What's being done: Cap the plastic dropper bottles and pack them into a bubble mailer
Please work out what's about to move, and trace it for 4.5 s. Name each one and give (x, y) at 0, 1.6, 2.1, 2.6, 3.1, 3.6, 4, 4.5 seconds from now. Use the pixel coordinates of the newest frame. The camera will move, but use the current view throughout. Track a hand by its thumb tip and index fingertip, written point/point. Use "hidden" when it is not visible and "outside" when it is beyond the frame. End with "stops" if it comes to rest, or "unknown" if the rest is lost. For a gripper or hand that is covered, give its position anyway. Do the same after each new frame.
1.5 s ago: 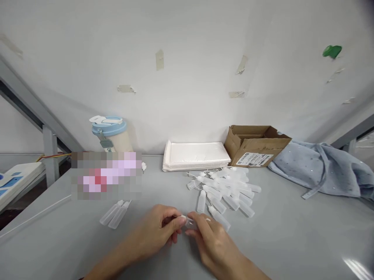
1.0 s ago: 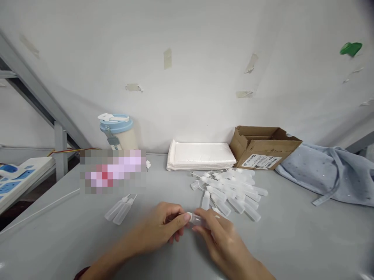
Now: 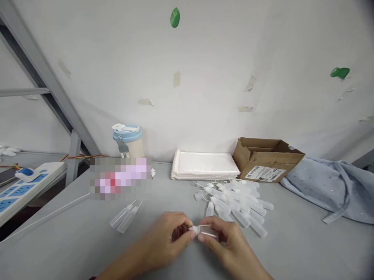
translucent plastic dropper bottle: (127, 220) (127, 220) (158, 209) (190, 197) (215, 214) (209, 230) (210, 229) (208, 231)
white needle-tip bottle cap: hidden hidden hidden hidden (190, 218) (190, 224) (193, 225) (195, 229)
left hand: (194, 231)/(191, 239) (173, 214)/(185, 209) unknown
right hand: (200, 233)/(199, 230) (197, 218)/(193, 205) unknown

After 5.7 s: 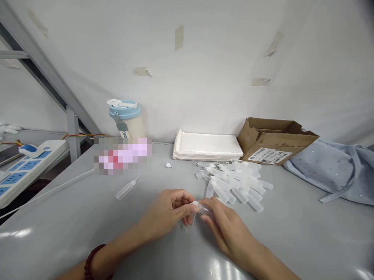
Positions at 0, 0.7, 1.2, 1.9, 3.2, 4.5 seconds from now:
translucent plastic dropper bottle: (204, 209) (207, 218) (210, 213) (209, 215) (210, 217) (205, 222)
white needle-tip bottle cap: (195, 205) (200, 215) (201, 210) (201, 212) (202, 212) (199, 219)
left hand: (199, 206)/(195, 211) (198, 216)/(201, 218) (200, 208)/(196, 222) (204, 219)/(207, 220) (203, 215)/(203, 223) (202, 218)/(198, 238)
right hand: (205, 217)/(197, 208) (205, 212)/(203, 223) (206, 218)/(203, 214) (203, 212)/(193, 208) (206, 218)/(198, 213) (204, 217)/(202, 215)

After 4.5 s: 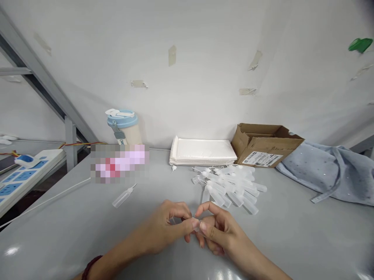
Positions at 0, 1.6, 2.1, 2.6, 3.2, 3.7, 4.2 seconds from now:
translucent plastic dropper bottle: (122, 198) (122, 198) (148, 188) (179, 177) (212, 194) (207, 199) (208, 200)
white needle-tip bottle cap: (174, 167) hidden (183, 197) (180, 208) (192, 205) (189, 204) (191, 211)
right hand: (199, 219)/(197, 218) (142, 200)/(129, 207) (122, 204)/(122, 208) (171, 183)/(168, 176) (208, 195)/(208, 190) (201, 203)/(203, 199) (205, 201)/(205, 201)

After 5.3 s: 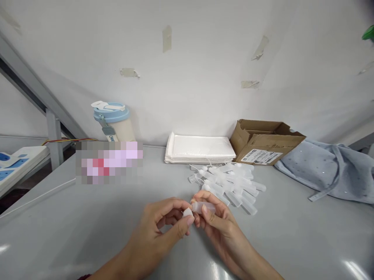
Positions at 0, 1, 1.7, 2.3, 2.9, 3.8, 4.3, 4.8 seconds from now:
translucent plastic dropper bottle: (204, 207) (198, 220) (198, 221) (205, 228) (206, 232) (205, 230) (204, 233) (204, 237)
white needle-tip bottle cap: (188, 213) (189, 215) (186, 212) (188, 217) (193, 223) (194, 223) (194, 226) (194, 228)
left hand: (192, 219)/(197, 217) (189, 218)/(203, 209) (191, 212)/(198, 212) (193, 217)/(194, 220) (196, 224)/(192, 226) (194, 216)/(190, 234) (194, 224)/(193, 240) (193, 226)/(184, 247)
right hand: (201, 206)/(196, 200) (198, 210)/(188, 213) (196, 214)/(192, 218) (195, 224)/(197, 227) (196, 233)/(201, 230) (193, 226)/(197, 232) (192, 228)/(197, 234) (193, 232)/(196, 233)

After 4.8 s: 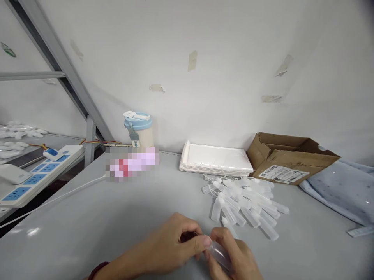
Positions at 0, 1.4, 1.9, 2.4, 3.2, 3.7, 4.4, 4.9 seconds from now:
translucent plastic dropper bottle: (220, 254) (218, 243) (216, 227) (215, 234) (210, 232) (214, 244) (261, 205) (218, 226)
white needle-tip bottle cap: (209, 243) (206, 234) (202, 219) (202, 227) (202, 226) (223, 214) (252, 197) (207, 221)
left hand: (209, 240)/(198, 261) (208, 236)/(206, 249) (202, 217)/(202, 228) (202, 230)/(199, 241) (205, 219)/(193, 242) (206, 232)/(199, 248) (200, 211)/(200, 202) (197, 213)/(201, 214)
right hand: (207, 247)/(210, 248) (206, 239)/(211, 242) (216, 234)/(209, 227) (210, 239)/(218, 253) (207, 236)/(202, 237) (210, 227)/(207, 253) (255, 203)/(249, 198) (214, 231)/(208, 222)

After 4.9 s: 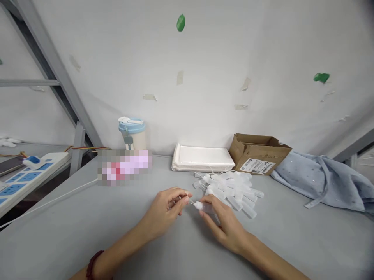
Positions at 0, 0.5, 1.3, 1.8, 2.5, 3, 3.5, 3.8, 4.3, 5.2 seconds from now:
translucent plastic dropper bottle: (207, 208) (216, 213) (215, 217) (216, 216) (215, 218) (214, 216) (213, 220) (214, 219) (214, 219) (172, 169)
white needle-tip bottle cap: (198, 205) (207, 209) (207, 214) (207, 213) (207, 214) (206, 213) (205, 217) (205, 216) (206, 215) (164, 170)
left hand: (190, 197)/(192, 200) (190, 198)/(193, 194) (192, 198)/(193, 202) (196, 207)/(198, 219) (197, 208)/(197, 221) (195, 210)/(197, 220) (197, 214)/(199, 225) (196, 215)/(200, 221) (196, 214)/(197, 220) (159, 172)/(157, 178)
right hand: (204, 213)/(199, 206) (212, 220)/(207, 210) (213, 223)/(206, 214) (212, 222)/(207, 215) (212, 224)/(206, 216) (213, 223)/(207, 213) (215, 224)/(207, 216) (214, 224)/(207, 215) (216, 223)/(208, 215) (214, 207)/(210, 194)

